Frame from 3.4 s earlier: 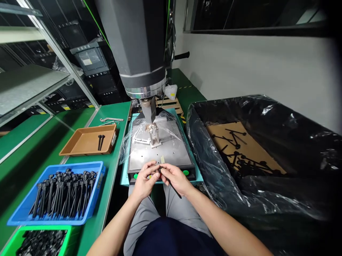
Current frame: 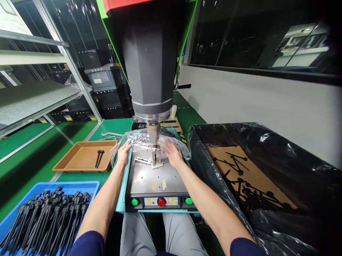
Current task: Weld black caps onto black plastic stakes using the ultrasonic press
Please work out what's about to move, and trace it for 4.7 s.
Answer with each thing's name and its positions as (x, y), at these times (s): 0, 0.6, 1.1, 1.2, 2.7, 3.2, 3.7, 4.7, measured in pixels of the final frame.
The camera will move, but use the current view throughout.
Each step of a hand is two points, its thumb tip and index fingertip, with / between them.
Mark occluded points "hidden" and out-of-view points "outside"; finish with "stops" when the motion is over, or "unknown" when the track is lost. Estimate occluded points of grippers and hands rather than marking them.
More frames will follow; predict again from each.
clear plastic film: (151, 144) (152, 146) (151, 152) (151, 152) (151, 152) (151, 152) (151, 152) (140, 150)
right hand: (172, 142)/(166, 142) (176, 144)/(168, 146) (180, 148)/(171, 148) (181, 148)/(172, 149) (202, 199)/(207, 196) (190, 201)/(196, 192) (192, 203)/(195, 193) (157, 161)/(157, 156)

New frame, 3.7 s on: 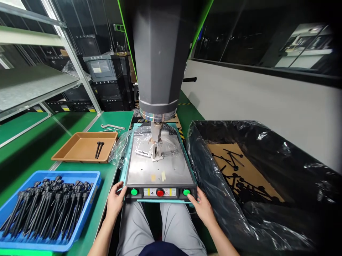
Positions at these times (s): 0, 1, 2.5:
black plastic stake with cap: (156, 149) (156, 149) (160, 180)
left hand: (127, 186)/(123, 181) (144, 149)/(143, 144) (162, 190)/(163, 186)
right hand: (190, 194)/(193, 185) (158, 154)/(157, 149) (158, 175)/(162, 170)

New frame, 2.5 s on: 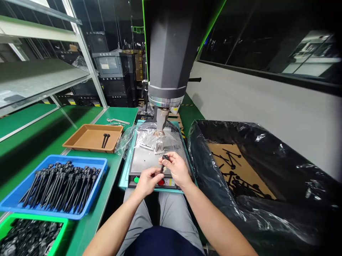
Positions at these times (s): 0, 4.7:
left hand: (164, 175)/(165, 173) (133, 175)/(130, 175)
right hand: (162, 160)/(165, 157) (187, 190)/(192, 181)

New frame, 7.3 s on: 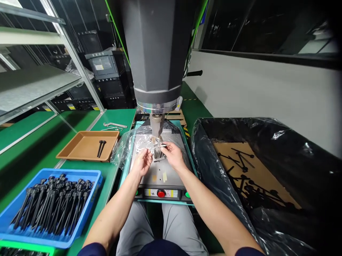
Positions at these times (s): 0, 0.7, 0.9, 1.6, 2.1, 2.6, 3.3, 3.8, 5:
black plastic stake: (161, 149) (155, 145) (155, 147) (156, 149) stops
small black cap: (163, 145) (155, 139) (154, 140) (155, 142) stops
clear plastic film: (146, 144) (145, 140) (146, 140) (149, 142) (151, 143) (154, 144) (152, 145) stops
left hand: (147, 149)/(147, 149) (147, 140)/(146, 141) (147, 139)/(146, 140) (151, 144)/(150, 145) (146, 142)/(148, 144) (147, 144)/(149, 144) (147, 152)/(150, 153) (130, 191)/(125, 183) (141, 177)/(141, 175)
right hand: (161, 148)/(162, 143) (155, 140)/(156, 137) (158, 139)/(156, 139) (174, 141)/(168, 142) (178, 137)/(175, 138) (178, 141)/(173, 144) (181, 152)/(172, 153) unknown

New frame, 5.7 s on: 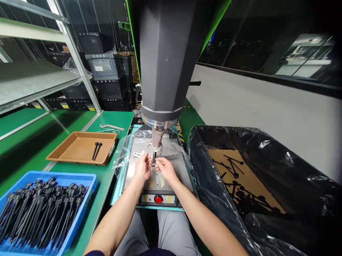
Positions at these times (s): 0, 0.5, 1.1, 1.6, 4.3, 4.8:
black plastic stake: (155, 156) (157, 150) (159, 168) (157, 189) hidden hidden
small black cap: (156, 149) (160, 146) (161, 162) (159, 186) hidden hidden
left hand: (147, 152)/(148, 154) (148, 146)/(147, 149) (147, 153)/(147, 156) (161, 192)/(159, 187) outside (82, 232)/(76, 233)
right hand: (155, 161)/(155, 162) (157, 145)/(157, 143) (161, 164)/(163, 159) (156, 182)/(159, 173) unknown

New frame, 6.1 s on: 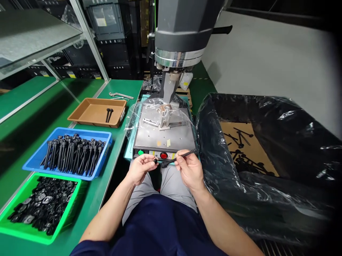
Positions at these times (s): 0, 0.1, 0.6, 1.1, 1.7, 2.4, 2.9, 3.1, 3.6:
black plastic stake: (178, 157) (177, 160) (175, 166) (175, 165) (172, 169) (171, 136) (169, 122) (168, 123) (168, 125)
small black cap: (156, 161) (156, 161) (154, 159) (159, 160) (165, 152) (174, 130) (168, 118) stops
left hand: (155, 163)/(153, 157) (155, 163)/(153, 157) (154, 163)/(149, 157) (159, 165)/(155, 159) (165, 157)/(164, 148) (164, 137)/(161, 128) (163, 125)/(157, 116) (163, 126)/(157, 116) (160, 123)/(155, 113)
right hand: (176, 157)/(176, 155) (177, 159)/(178, 157) (174, 169)/(176, 167) (177, 167)/(178, 164) (170, 162)/(169, 163) (176, 129)/(173, 128) (167, 119)/(165, 116) stops

